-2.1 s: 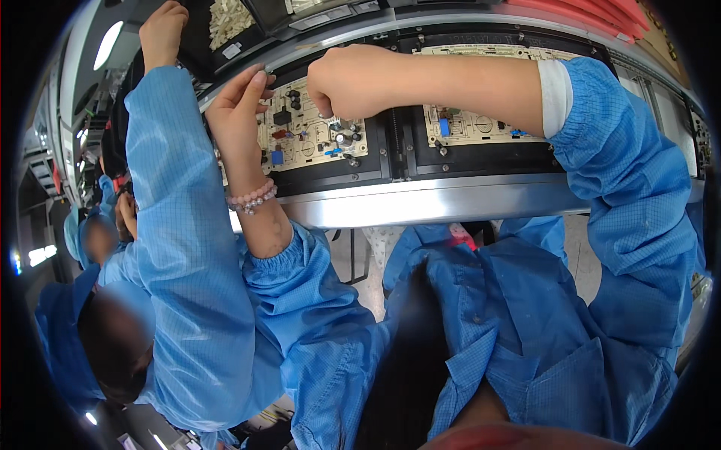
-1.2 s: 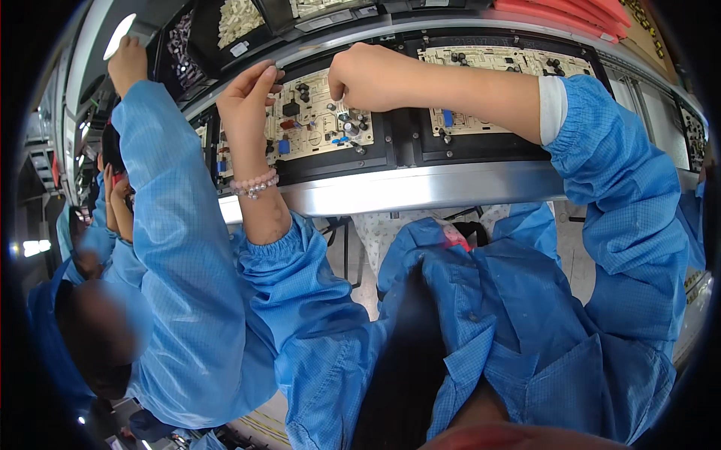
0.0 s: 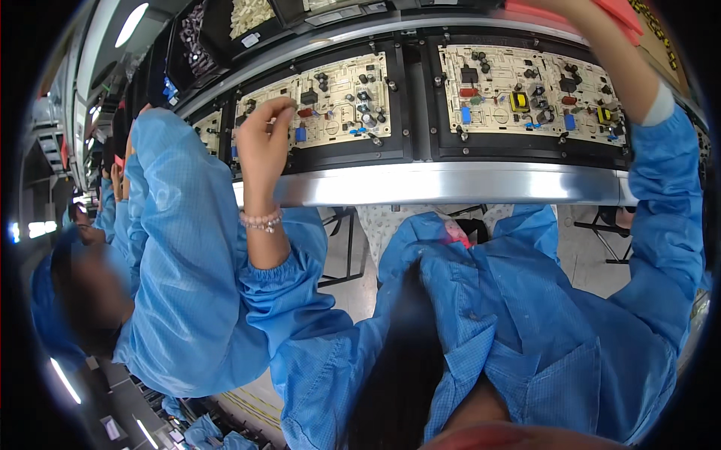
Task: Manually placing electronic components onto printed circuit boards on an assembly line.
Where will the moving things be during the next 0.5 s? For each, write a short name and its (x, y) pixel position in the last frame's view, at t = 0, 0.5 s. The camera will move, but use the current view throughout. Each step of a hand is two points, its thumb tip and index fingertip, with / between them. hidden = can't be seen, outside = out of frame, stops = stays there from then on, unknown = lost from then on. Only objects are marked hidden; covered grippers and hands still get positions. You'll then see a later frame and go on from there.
left hand: (289, 111)/(291, 101) (298, 124)/(300, 119)

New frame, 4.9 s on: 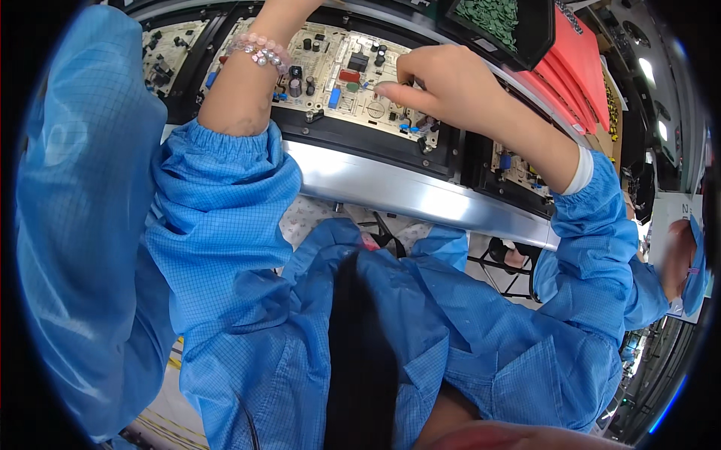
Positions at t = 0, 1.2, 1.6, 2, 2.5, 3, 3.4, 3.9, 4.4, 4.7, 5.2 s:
small black and white component: hidden hidden hidden hidden hidden hidden hidden (566, 53) (547, 61) (548, 67) (562, 57)
left hand: outside outside outside outside outside outside (255, 3)/(235, 15) (264, 7)/(246, 14) (277, 2)/(259, 2) outside (483, 31)/(495, 12)
right hand: (384, 94)/(412, 84) (430, 110)/(410, 99) (433, 112)/(413, 101) (578, 0)/outside (576, 18)/(578, 10) (593, 32)/(592, 25) (594, 47)/(599, 36) (568, 67)/(575, 44) (546, 75)/(551, 44) (548, 80)/(551, 44) (558, 65)/(561, 42)

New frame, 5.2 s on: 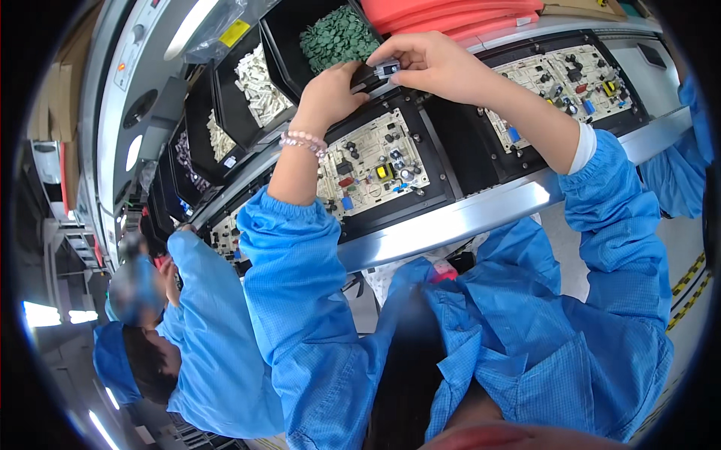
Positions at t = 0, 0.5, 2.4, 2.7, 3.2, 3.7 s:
left hand: (365, 97)/(359, 67) (345, 96)/(343, 82) (254, 137)/(252, 131) stops
right hand: (394, 79)/(371, 63) (390, 93)/(370, 75) (329, 167)/(327, 166) (328, 168)/(325, 168) (345, 161)/(338, 165) (347, 169)/(344, 168)

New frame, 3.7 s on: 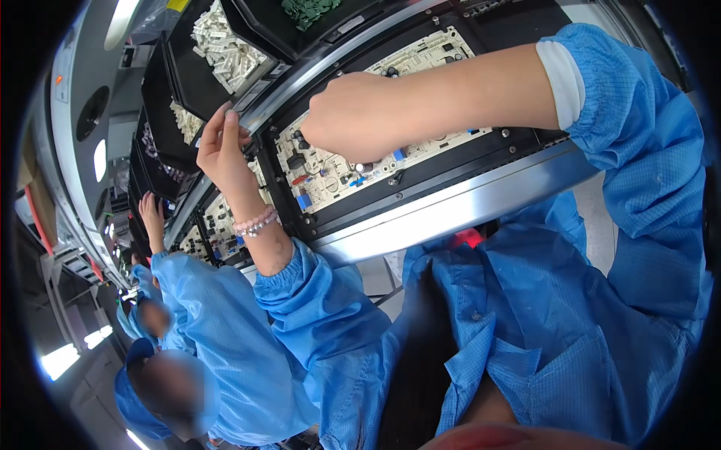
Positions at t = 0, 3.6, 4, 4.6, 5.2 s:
left hand: (232, 114)/(227, 106) (282, 175)/(274, 171) (250, 87)/(248, 85) (261, 110)/(255, 99) (250, 131)/(251, 125)

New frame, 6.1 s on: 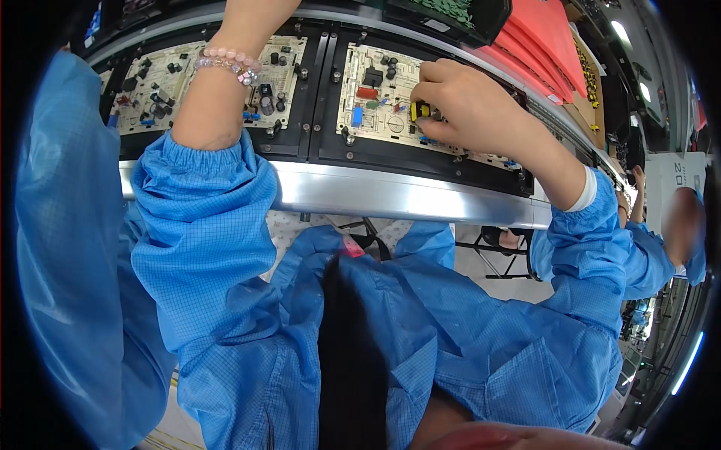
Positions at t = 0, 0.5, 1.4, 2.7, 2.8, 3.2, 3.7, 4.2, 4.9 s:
yellow and black transformer: (419, 110) (428, 113) (429, 109) (439, 104) stops
left hand: outside outside outside (184, 48)/(178, 47) (187, 48)/(181, 47) (191, 51)/(185, 50) (192, 55)/(188, 56) (181, 59)/(179, 61) (200, 33)/(193, 33)
right hand: (427, 118)/(421, 96) (436, 120)/(435, 104) (448, 110)/(445, 102) outside outside outside outside outside (377, 1)/outside

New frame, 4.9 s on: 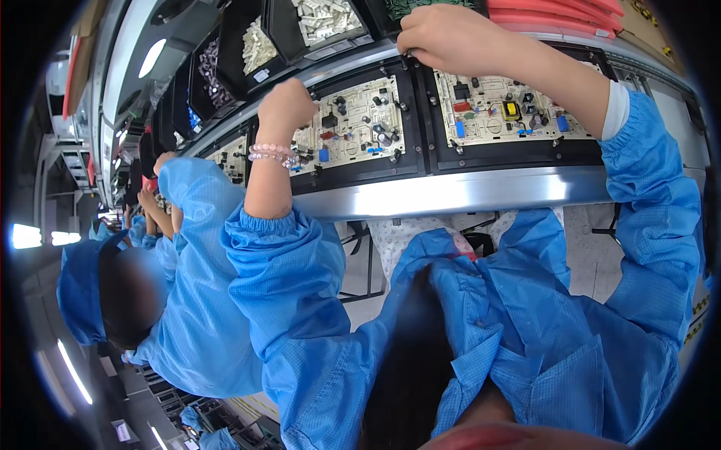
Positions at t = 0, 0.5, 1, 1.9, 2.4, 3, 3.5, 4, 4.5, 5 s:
left hand: (312, 103)/(307, 103) (359, 50)/(350, 23) outside outside (325, 46)/(317, 33) (330, 37)/(324, 31) (337, 25)/(332, 18) (328, 32)/(322, 26) (338, 15)/(336, 6) outside
right hand: (420, 50)/(420, 46) (413, 75)/(400, 73) (393, 109)/(386, 104) (354, 121)/(352, 118) (338, 130)/(330, 125) (337, 128)/(334, 125) (334, 127)/(327, 118) (334, 126)/(325, 118) (341, 116)/(334, 109) outside

